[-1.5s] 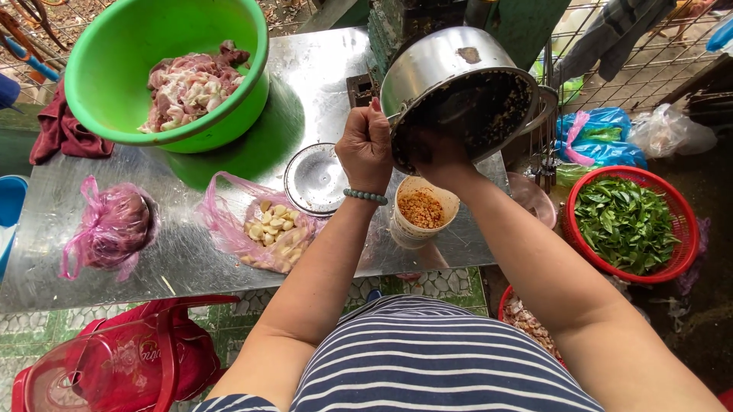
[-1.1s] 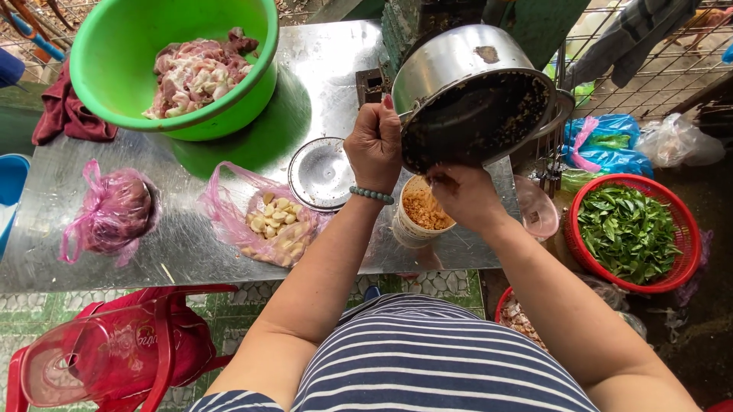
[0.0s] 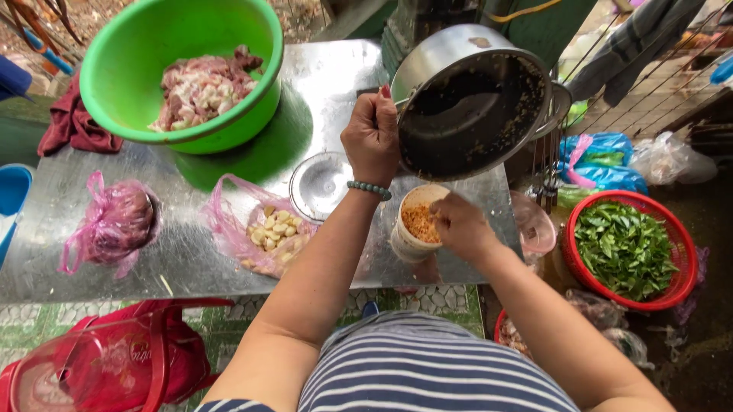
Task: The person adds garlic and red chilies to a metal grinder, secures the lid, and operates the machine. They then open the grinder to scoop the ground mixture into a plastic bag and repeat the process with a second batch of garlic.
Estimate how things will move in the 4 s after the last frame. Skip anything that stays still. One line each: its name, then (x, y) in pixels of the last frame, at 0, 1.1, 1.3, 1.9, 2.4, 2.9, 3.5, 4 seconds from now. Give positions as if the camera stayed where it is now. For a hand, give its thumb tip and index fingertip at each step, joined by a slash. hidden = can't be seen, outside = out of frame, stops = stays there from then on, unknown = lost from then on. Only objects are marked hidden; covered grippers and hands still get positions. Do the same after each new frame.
metal grinder pot: (472, 103) outside outside (393, 60) stops
thin pink plastic garlic bag: (263, 229) (263, 229) (263, 229) (263, 229) (263, 229) (277, 231) (222, 164) outside
batch of garlic: (276, 232) (276, 232) (276, 232) (276, 232) (276, 232) (294, 243) (239, 204) outside
left hand: (387, 96)/(389, 110) outside outside (267, 74)/(262, 80) (234, 221)/(201, 218) (298, 245)/(300, 239) (231, 169)/(230, 160) unknown
right hand: (435, 219)/(432, 209) (481, 167)/(482, 158) (490, 168)/(492, 160) (450, 6)/(439, 28) (452, 183)/(445, 178) (456, 194)/(453, 187) (408, 170)/(403, 158) outside

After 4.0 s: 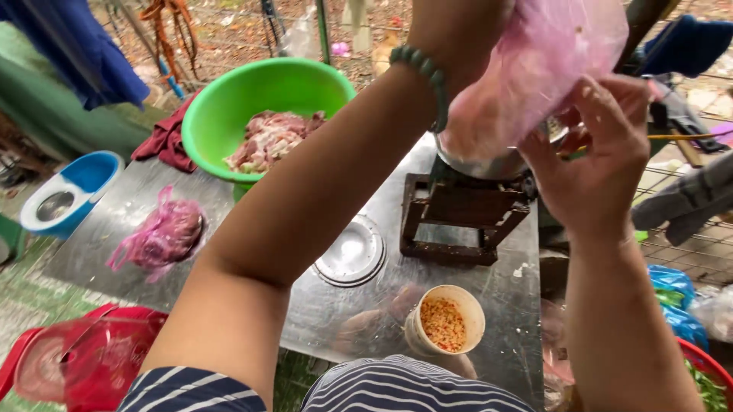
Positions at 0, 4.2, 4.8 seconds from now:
thin pink plastic garlic bag: (533, 74) (397, 173) (387, 153)
white plastic cup of ground chili: (446, 322) (449, 313) (492, 315)
right hand: (519, 127)/(564, 71) (480, 317)/(490, 307) (517, 300)/(528, 295)

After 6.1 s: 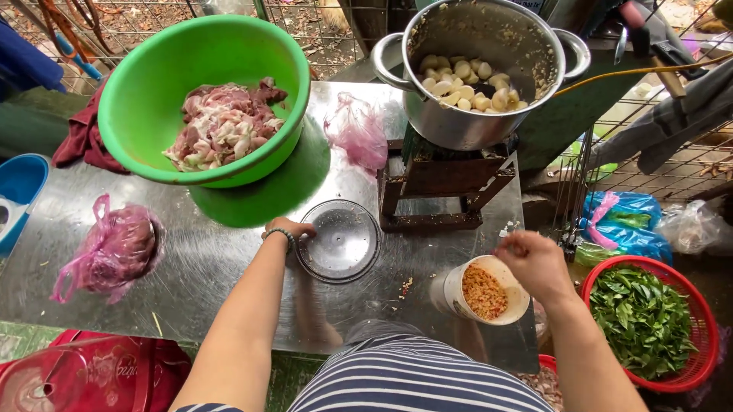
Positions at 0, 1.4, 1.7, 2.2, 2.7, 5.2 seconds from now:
round metal lid: (338, 240) (534, 53) (509, 54) (495, 55) (508, 80) (513, 54)
left hand: (314, 233)/(296, 235) (468, 114)/(484, 103) (459, 112)/(471, 112) (483, 124)/(480, 117) (388, 85)/(389, 75) (317, 231)/(319, 236)
right hand: (493, 260)/(497, 249) (573, 231)/(568, 226) (577, 205)/(574, 199) (501, 91)/(471, 36) (503, 104)/(467, 50) (550, 80)/(513, 23)

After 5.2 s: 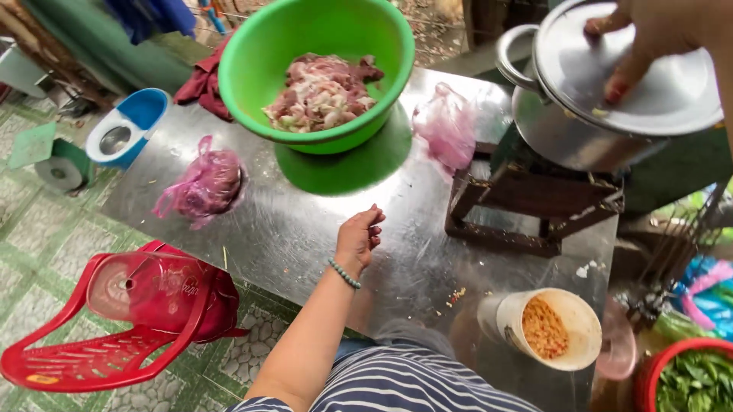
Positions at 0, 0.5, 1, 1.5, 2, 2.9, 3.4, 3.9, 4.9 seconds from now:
left hand: (376, 208)/(377, 213) (388, 201)/(390, 208) (406, 186)/(408, 192) (417, 181)/(417, 187) (440, 156)/(440, 164) (534, 82)/(535, 104) (559, 63)/(557, 95) (570, 59)/(568, 92) (568, 80)/(572, 85)
right hand: (671, 99)/(642, 29) (620, 106)/(597, 34) (622, 112)/(601, 35) (625, 108)/(605, 26) (626, 104)/(598, 28) (626, 119)/(595, 46) stops

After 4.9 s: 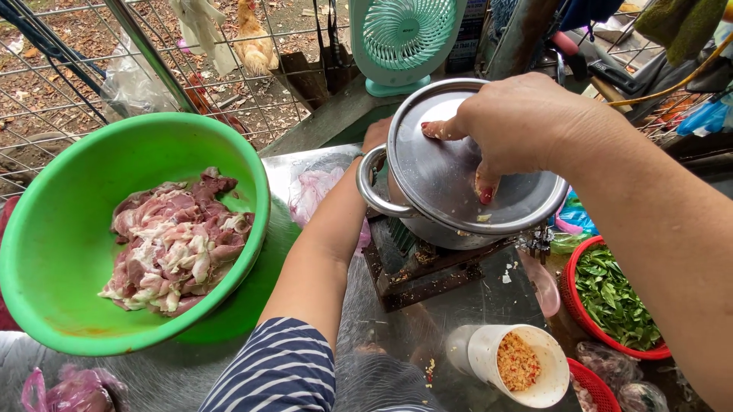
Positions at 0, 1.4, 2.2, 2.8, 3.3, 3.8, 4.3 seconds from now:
round metal lid: (476, 156) (636, 102) (367, 390) outside stops
thin pink plastic garlic bag: (317, 198) (317, 198) (317, 198) (317, 198) (339, 293) (337, 360) (336, 366)
left hand: (402, 120)/(406, 122) outside (253, 323)/(257, 320) (327, 200)/(303, 201) (330, 348)/(333, 334) (329, 391)/(318, 384) (332, 375)/(307, 358)
right hand: (493, 198)/(427, 132) (680, 35)/(679, 40) (406, 358)/(403, 359) (457, 400)/(442, 384) (429, 327)/(416, 308) (351, 365)/(347, 342) (357, 346)/(342, 346)

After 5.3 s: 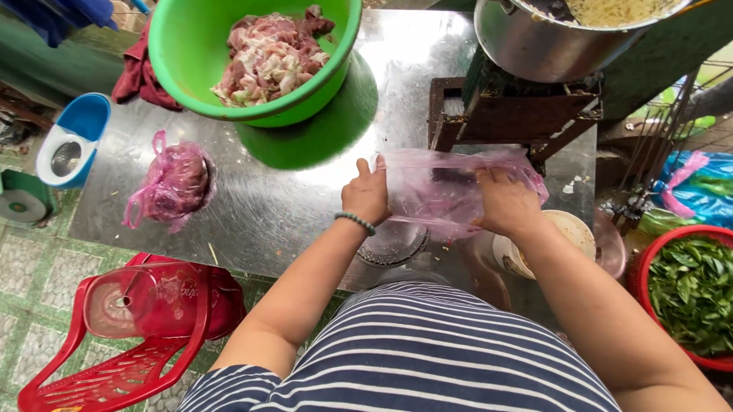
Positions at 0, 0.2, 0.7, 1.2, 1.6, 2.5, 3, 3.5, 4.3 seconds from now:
thin pink plastic garlic bag: (452, 192) (470, 194) (461, 192) (461, 192) (461, 192) (461, 192) (461, 192) (467, 192) (464, 197)
batch of garlic: (613, 10) (613, 10) (613, 10) (613, 10) (582, 10) outside outside outside (446, 195)
left hand: (391, 206)/(380, 164) (395, 201)/(405, 170) (426, 196)/(434, 165) outside outside outside (461, 131)/(455, 124) (425, 190)/(439, 148) (439, 198)/(445, 141)
right hand: (471, 228)/(478, 170) (494, 213)/(503, 171) (571, 141)/(552, 140) outside (573, 20)/(570, 30) outside/(500, 28) outside (608, 1)/(552, 18) (459, 199)/(463, 190)

